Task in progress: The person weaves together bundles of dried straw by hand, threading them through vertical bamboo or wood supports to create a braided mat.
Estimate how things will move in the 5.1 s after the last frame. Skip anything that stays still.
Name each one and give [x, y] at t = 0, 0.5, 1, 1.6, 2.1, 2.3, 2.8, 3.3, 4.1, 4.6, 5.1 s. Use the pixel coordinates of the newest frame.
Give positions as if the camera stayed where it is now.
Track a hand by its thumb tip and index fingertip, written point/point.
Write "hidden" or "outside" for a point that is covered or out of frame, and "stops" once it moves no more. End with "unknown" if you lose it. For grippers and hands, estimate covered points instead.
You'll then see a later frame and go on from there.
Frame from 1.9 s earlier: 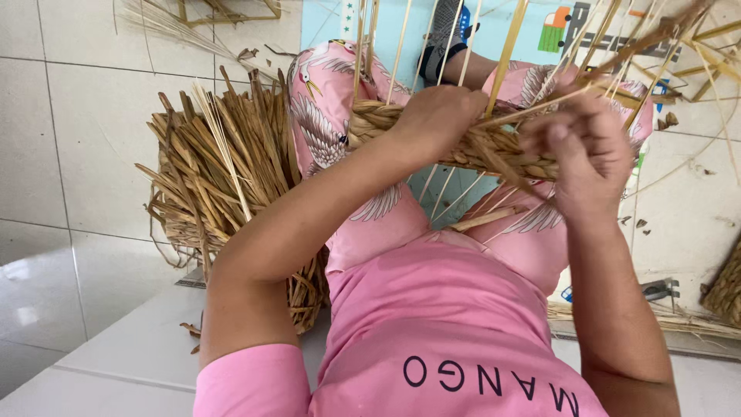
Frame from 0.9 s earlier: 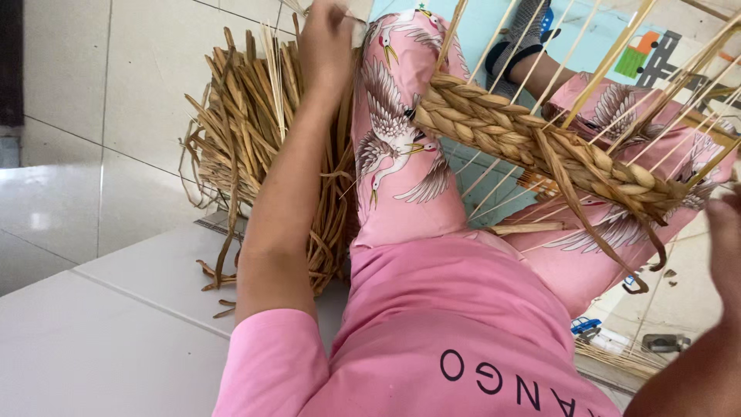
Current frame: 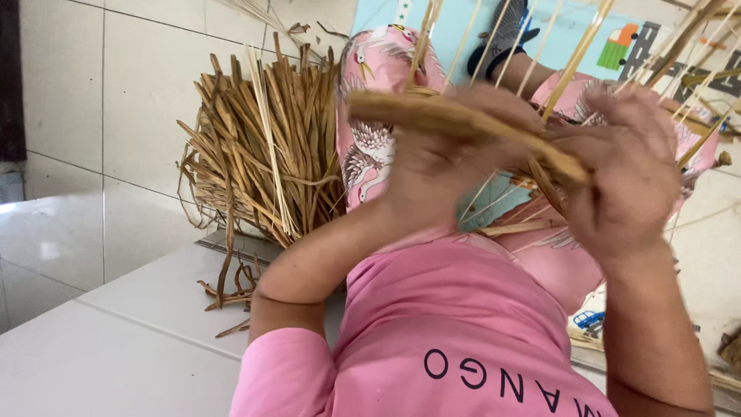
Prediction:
long flat dried straw strand: [486, 127] [617, 151] [601, 156] [619, 177] [605, 164] [566, 150] [563, 153] [602, 157] [653, 122] [694, 77] [601, 147]
left hand: [511, 133]/[513, 116] [500, 100]/[499, 97] [522, 122]/[521, 105] [507, 130]/[505, 125] [523, 134]/[524, 116] [529, 124]/[525, 114] [513, 121]/[520, 122] [541, 117]/[554, 104] [558, 130]/[562, 123] [554, 127]/[555, 117] [552, 135]/[550, 133]
right hand: [554, 152]/[558, 139] [619, 186]/[640, 161] [567, 148]/[568, 136] [517, 140]/[528, 131] [558, 136]/[572, 133] [589, 115]/[602, 109] [551, 78]/[576, 57] [653, 153]/[667, 150] [631, 140]/[635, 136] [623, 124]/[589, 143] [630, 153]/[647, 132]

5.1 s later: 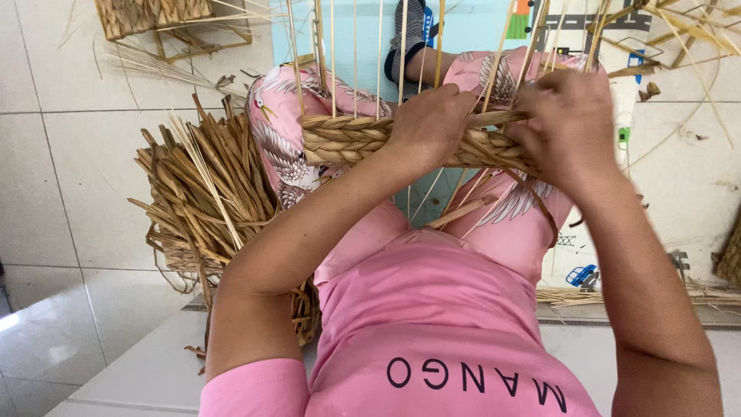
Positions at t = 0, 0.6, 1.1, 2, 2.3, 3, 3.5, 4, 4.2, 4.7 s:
frame with upright rods and braided straw panel: [442, 137] [433, 138] [434, 140] [432, 136] [424, 134] [428, 140] stops
long flat dried straw strand: [504, 118] [494, 127] [549, 83] [507, 156] [510, 156] [565, 77] [559, 122] [543, 138] [525, 138] [523, 139]
left hand: [462, 118]/[460, 116] [469, 130]/[474, 116] [469, 131]/[471, 123] [483, 115]/[475, 112] [489, 121]/[491, 114] [492, 126]/[486, 120] [494, 119]/[498, 115] [507, 119]/[512, 103] [509, 119]/[510, 114] [520, 126]/[518, 118]
right hand: [527, 118]/[531, 96] [509, 140]/[521, 125] [481, 108]/[487, 95] [516, 140]/[524, 128] [521, 170]/[530, 153] [523, 102]/[521, 89] [583, 121]/[591, 92] [544, 144]/[553, 136] [531, 160]/[543, 147] [533, 126]/[534, 118]

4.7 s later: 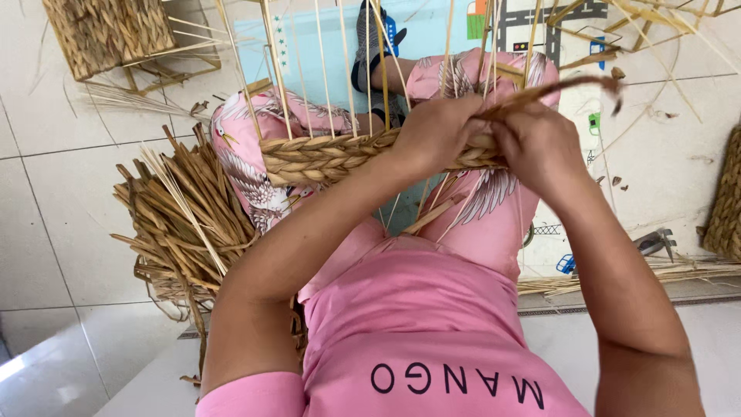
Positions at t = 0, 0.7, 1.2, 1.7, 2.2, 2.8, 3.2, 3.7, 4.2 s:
long flat dried straw strand: [486, 137] [517, 138] [513, 146] [586, 115] [547, 124] [520, 130] [516, 141] stops
left hand: [482, 124]/[479, 116] [487, 129]/[484, 116] [492, 115]/[496, 103] [497, 117]/[503, 109] [501, 111]/[494, 100] [494, 116]/[489, 117] [508, 126]/[508, 114] [510, 124]/[499, 111] [509, 126]/[498, 116]
right hand: [494, 123]/[494, 115] [557, 117]/[550, 96] [532, 134]/[535, 129] [555, 109]/[554, 92] [546, 145]/[541, 116] [531, 131]/[539, 125] [525, 131]/[530, 121] [513, 122]/[513, 109] [527, 123]/[550, 98]

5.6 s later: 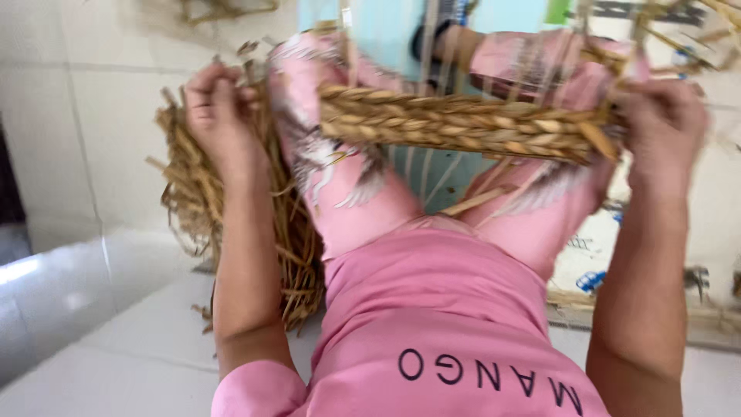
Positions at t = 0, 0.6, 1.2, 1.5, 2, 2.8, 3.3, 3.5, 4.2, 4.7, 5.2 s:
frame with upright rods and braided straw panel: [465, 120] [457, 111] [488, 107] [490, 109] [449, 122] [449, 122] [446, 126] [441, 127] [429, 123] stops
long flat dried straw strand: [596, 137] [588, 119] [624, 124] [630, 133] [616, 134] [565, 136] hidden hidden hidden hidden hidden
long tapered dried straw strand: hidden hidden hidden hidden [146, 81] [412, 113] [597, 136] [647, 135] [699, 131] [687, 130] [663, 100]
bunch of thin pale sticks: hidden [182, 163] [171, 192] [221, 201] stops
left hand: [225, 81]/[223, 74] [217, 179]/[201, 182] [224, 171]/[221, 171] [250, 150]/[238, 151] [179, 100]/[188, 97] [469, 162]/[470, 110] [588, 102]/[584, 97] [608, 112]/[601, 111] [562, 103]/[561, 101] [565, 95]/[564, 91] [559, 110]/[562, 104]
right hand: [638, 108]/[653, 98] [580, 114]/[576, 126] [608, 121]/[602, 132] [615, 118]/[607, 129] [592, 118]/[580, 122] [692, 136]/[702, 123] [582, 176]/[588, 176] [598, 166]/[631, 133] [616, 108]/[619, 108] [594, 105]/[597, 108] [613, 115]/[601, 122]

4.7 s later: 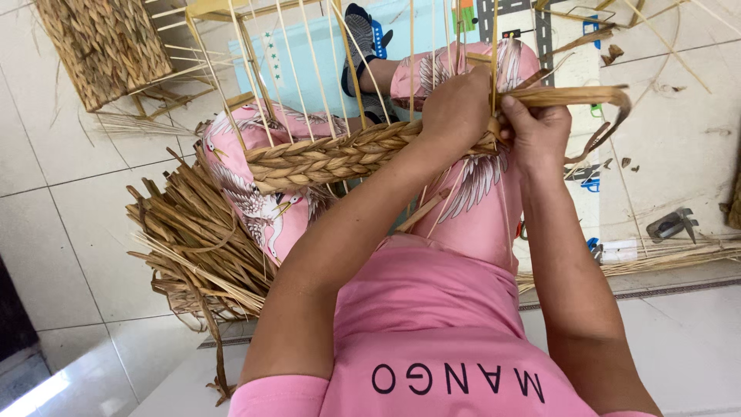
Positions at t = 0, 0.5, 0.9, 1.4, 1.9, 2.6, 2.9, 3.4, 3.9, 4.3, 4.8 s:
long tapered dried straw strand: [600, 95] [569, 72] [584, 57] [513, 47] [371, 116] [340, 114] [334, 122] [331, 130] [327, 139] [323, 164] [322, 167]
left hand: [481, 92]/[479, 88] [480, 106]/[482, 100] [500, 122]/[504, 81] [482, 111]/[476, 102] [248, 127]/[266, 125] [484, 95]/[483, 84] [472, 100]/[477, 93] [470, 101]/[472, 95] [482, 76]/[466, 62] [475, 104]/[465, 59] [469, 105]/[468, 98]
right hand: [511, 93]/[515, 94] [532, 97]/[526, 105] [533, 80]/[544, 68] [497, 102]/[490, 111] [489, 98]/[488, 104] [510, 131]/[510, 131] [506, 142]/[513, 120] [509, 104]/[517, 97] [504, 81]/[493, 76] [493, 58]/[490, 77] [479, 67]/[475, 60]

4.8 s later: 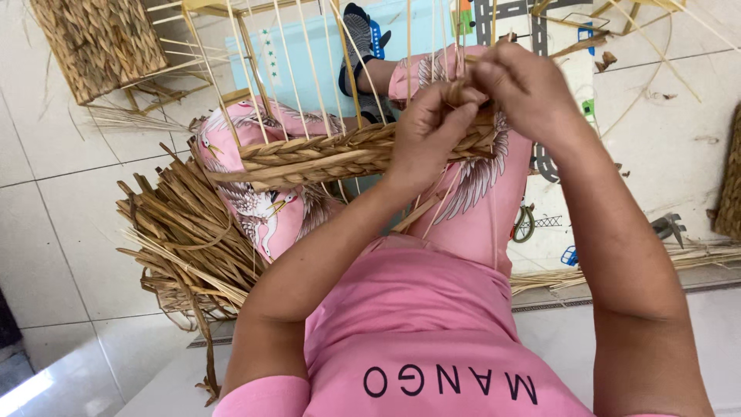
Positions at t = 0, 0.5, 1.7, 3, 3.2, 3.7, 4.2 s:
long tapered dried straw strand: [322, 164] [326, 151] [343, 101] [333, 184] hidden hidden hidden
left hand: [471, 106]/[470, 99] [276, 27]/[254, 7] [450, 150]/[451, 140] [467, 141]/[456, 116] [446, 112]/[439, 95] [424, 97]/[427, 86] [437, 120]/[434, 116]
right hand: [481, 68]/[477, 62] [487, 116]/[477, 93] [481, 103]/[480, 89] [475, 86]/[466, 85] [474, 85]/[466, 83] [456, 98]/[458, 90] [466, 96]/[473, 90]

